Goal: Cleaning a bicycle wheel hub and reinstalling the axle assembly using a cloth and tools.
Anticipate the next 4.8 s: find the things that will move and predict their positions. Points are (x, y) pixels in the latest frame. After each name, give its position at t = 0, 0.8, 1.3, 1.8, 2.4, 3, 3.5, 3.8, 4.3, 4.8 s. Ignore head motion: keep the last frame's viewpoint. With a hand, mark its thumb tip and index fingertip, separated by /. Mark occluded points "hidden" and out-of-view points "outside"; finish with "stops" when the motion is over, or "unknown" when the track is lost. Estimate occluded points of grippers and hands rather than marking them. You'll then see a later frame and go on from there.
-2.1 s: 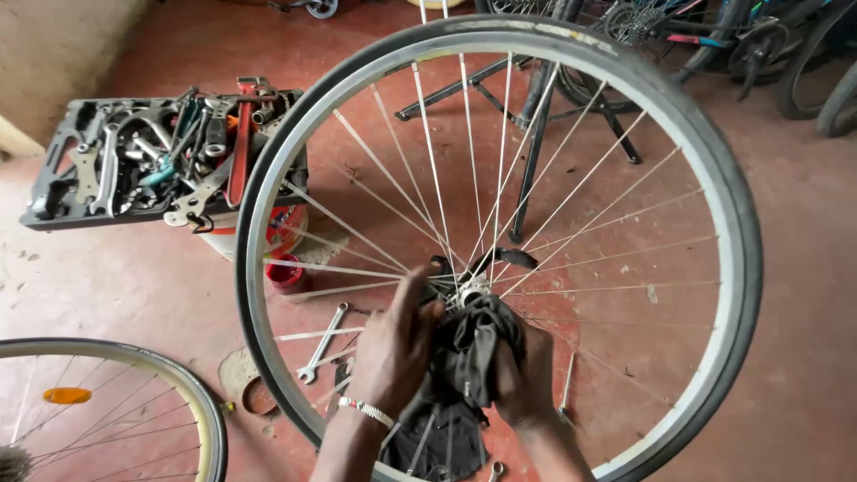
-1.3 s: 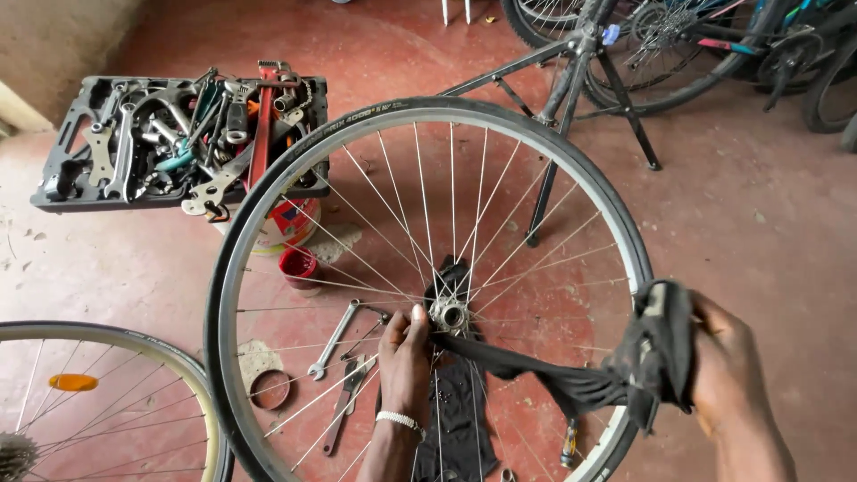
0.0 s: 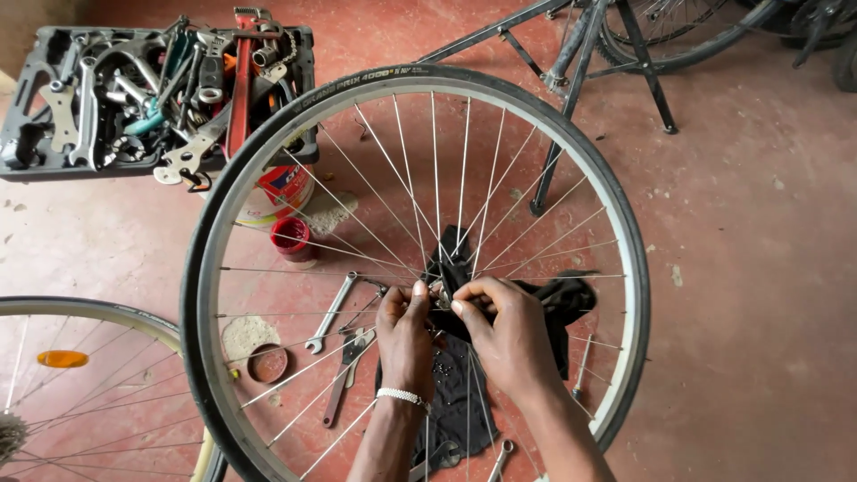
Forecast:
silver-rimmed bicycle wheel with black tire: (426, 285) (411, 276) (426, 275) (414, 278) (450, 275) (441, 283) (442, 285) (439, 297) (432, 288) (439, 289)
black cleaning cloth: (552, 303) (544, 322) (493, 304) (539, 311) (569, 331) (527, 305) (509, 267) (503, 286) (492, 293) (512, 294)
left hand: (415, 284)/(423, 306) (435, 286)/(429, 310) (423, 274)/(422, 291) (434, 276)/(430, 295) (458, 278)/(452, 297) (430, 282)/(430, 295) (448, 276)/(450, 287) (467, 292)/(462, 296) (455, 294)/(448, 298) (457, 293)/(450, 298)
right hand: (460, 313)/(459, 301) (469, 297)/(477, 312) (489, 268)/(490, 265) (455, 303)/(464, 290) (483, 303)/(482, 292) (557, 270)/(552, 266) (476, 297)/(479, 272) (484, 305)/(486, 299) (467, 309)/(477, 309) (470, 312)/(481, 312)

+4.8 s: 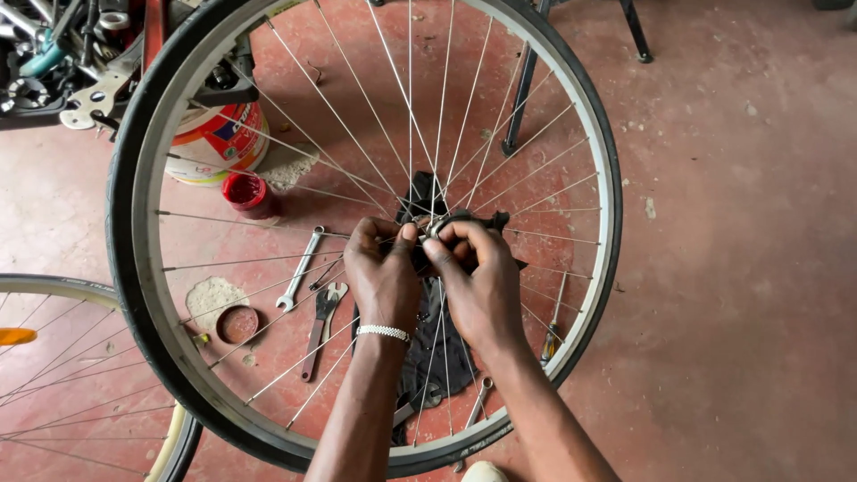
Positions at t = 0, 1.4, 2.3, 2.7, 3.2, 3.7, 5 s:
silver-rimmed bicycle wheel with black tire: (395, 225) (400, 225) (405, 228) (406, 229) (400, 225) (404, 220) (485, 213)
black cleaning cloth: (471, 222) (454, 222) (449, 249) (451, 224) (438, 221) (460, 245) (489, 239)
left hand: (415, 228)/(408, 234) (424, 222)/(417, 234) (411, 220)/(410, 230) (420, 217)/(414, 229) (420, 219)/(414, 232) (404, 216)/(402, 224) (424, 243)/(428, 278)
right hand: (426, 245)/(439, 245) (460, 228)/(463, 229) (464, 238)/(454, 228) (437, 246)/(439, 223) (433, 239)/(437, 232) (461, 219)/(474, 217) (508, 216)/(506, 216)

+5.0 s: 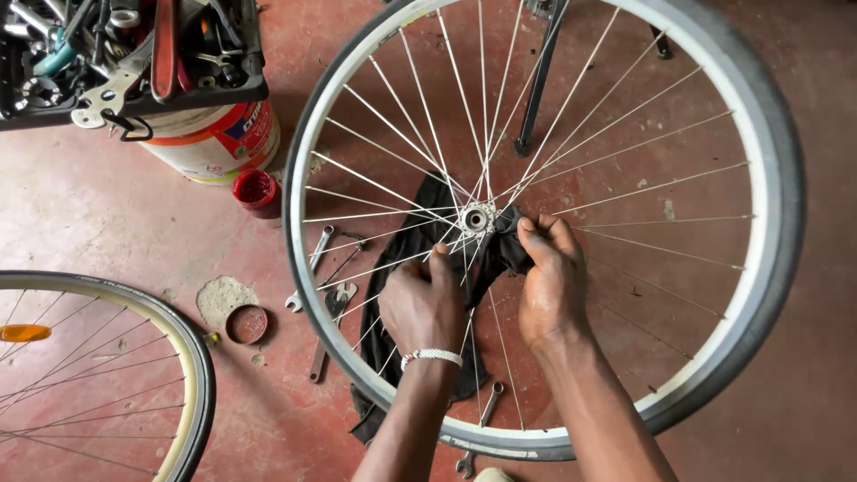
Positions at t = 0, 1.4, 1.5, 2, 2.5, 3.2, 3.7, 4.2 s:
silver-rimmed bicycle wheel with black tire: (502, 217) (489, 218) (482, 212) (453, 244) (450, 238) (433, 229) (423, 224) (438, 230)
black cleaning cloth: (506, 244) (488, 252) (491, 242) (503, 232) (517, 223) (540, 236) (534, 221) (521, 221)
left hand: (439, 247)/(442, 283) (449, 224)/(494, 240) (448, 217)/(495, 227) (474, 224)/(499, 252) (507, 260)/(524, 255) (514, 254)/(522, 241) (514, 261)/(517, 235) (511, 269)/(520, 242)
right hand: (527, 220)/(524, 220) (514, 228)/(517, 227) (520, 214)/(522, 206) (476, 214)/(480, 206) (496, 212)/(495, 203) (531, 201)/(535, 188) (509, 205)/(514, 208) (499, 201)/(501, 199)

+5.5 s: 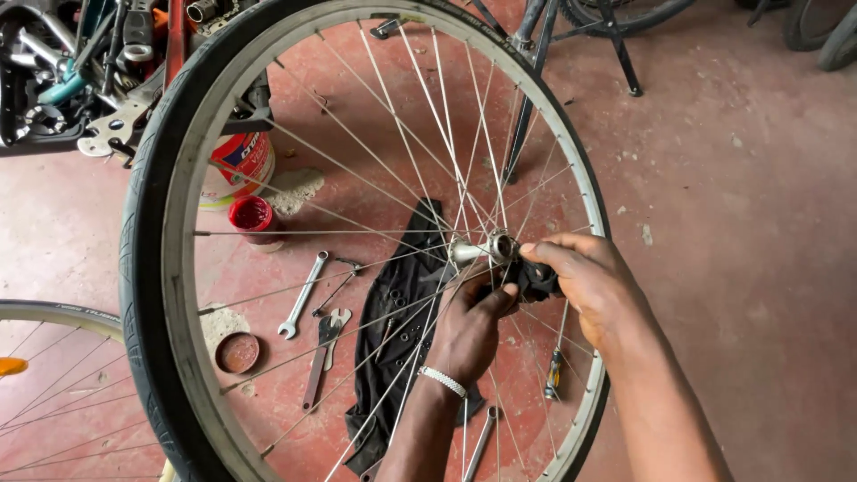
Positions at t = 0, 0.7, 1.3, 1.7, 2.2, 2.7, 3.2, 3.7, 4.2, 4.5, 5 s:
silver-rimmed bicycle wheel with black tire: (422, 252) (428, 251) (422, 250) (423, 255) (413, 250) (404, 250) (397, 246) (399, 249) (393, 252) stops
black cleaning cloth: (533, 278) (531, 254) (495, 269) (497, 269) (492, 265) (495, 262) (495, 261) (485, 275) (485, 277) (508, 275) (482, 280)
left hand: (515, 290)/(522, 280) (534, 293)/(512, 272) (531, 298)/(515, 274) (530, 304)/(526, 279) (514, 312)/(518, 276) (488, 303)/(497, 259) (497, 312)/(509, 280) (500, 312)/(508, 264) (499, 317)/(510, 273) (491, 311)/(508, 269) (486, 319)/(498, 277)
right hand: (529, 248)/(527, 253) (565, 210)/(566, 206) (509, 259)/(486, 214) (516, 272)/(498, 201) (504, 273)/(510, 198) (506, 241)/(512, 223) (518, 241)/(519, 237) (496, 255)/(483, 241) (498, 260)/(486, 248) (521, 239)/(534, 238) (494, 260)/(484, 249)

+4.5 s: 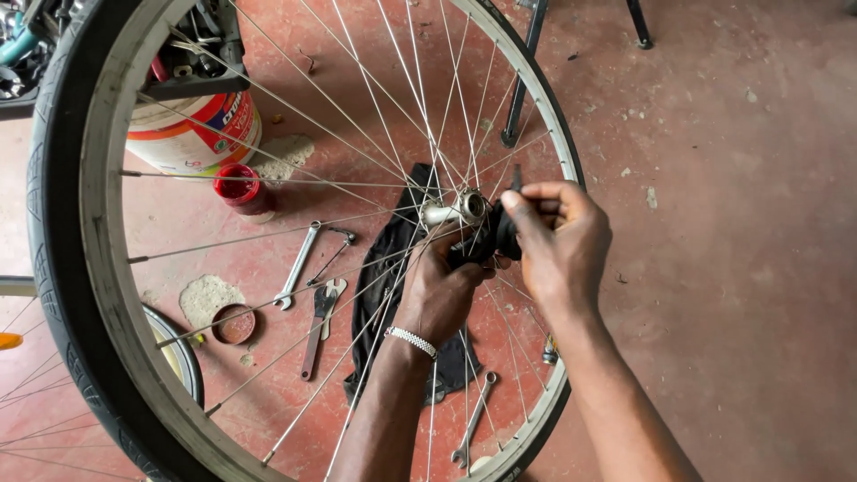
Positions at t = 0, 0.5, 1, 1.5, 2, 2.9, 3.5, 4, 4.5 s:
silver-rimmed bicycle wheel with black tire: (378, 217) (379, 220) (379, 221) (375, 217) (368, 221) (390, 215) (435, 225) (399, 220) (402, 221)
black cleaning cloth: (495, 236) (468, 242) (458, 228) (467, 236) (454, 240) (506, 212) (529, 233) (457, 205) (454, 200)
left hand: (478, 274)/(496, 231) (473, 283)/(486, 240) (461, 261)/(468, 225) (473, 277)/(484, 238) (466, 281)/(481, 237) (491, 255)/(484, 225) (499, 251)/(489, 230) (473, 265)/(482, 232) (472, 263)/(481, 229)
right hand: (509, 197)/(523, 196) (480, 220)/(470, 209) (469, 234)/(457, 196) (475, 226)/(463, 203) (453, 206)/(462, 202) (536, 180)/(533, 158) (569, 153)/(562, 177) (461, 215)/(458, 199) (457, 223)/(451, 197)

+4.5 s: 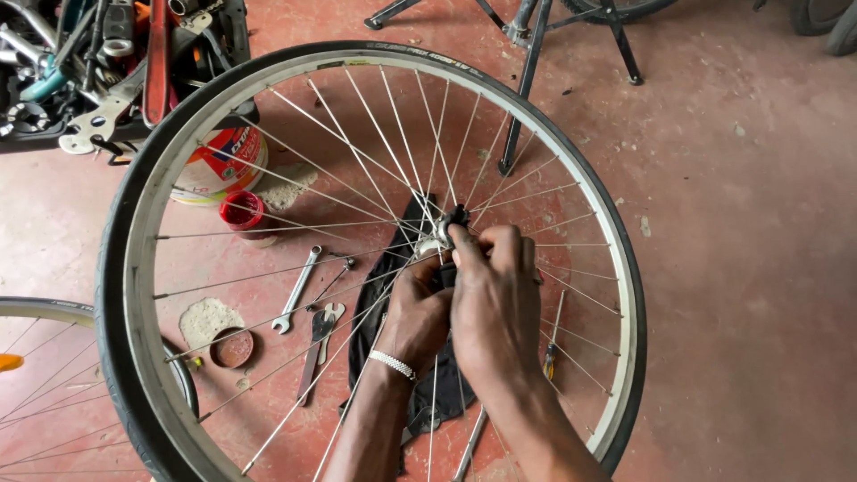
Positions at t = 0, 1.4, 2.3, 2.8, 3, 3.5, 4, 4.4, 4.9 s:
silver-rimmed bicycle wheel with black tire: (402, 257) (385, 256) (379, 259) (385, 264) (388, 261) (383, 257) (368, 257) (363, 258) (360, 240)
black cleaning cloth: (453, 238) (459, 231) (464, 277) (471, 279) (460, 273) (459, 271) (454, 279) (444, 277) (487, 256)
left hand: (469, 299)/(478, 265) (467, 315)/(482, 294) (458, 312)/(472, 296) (472, 313)/(480, 295) (471, 311)/(485, 285) (464, 306)/(477, 278) (462, 311)/(476, 283) (453, 298)/(461, 276) (459, 292)/(461, 265)
right hand: (455, 261)/(450, 236) (452, 247)/(449, 241) (471, 241)/(473, 238) (481, 237)/(476, 236) (468, 244)/(467, 241) (467, 274)/(460, 247) (464, 269)/(464, 252) (448, 267)/(454, 247) (510, 222)/(502, 201)

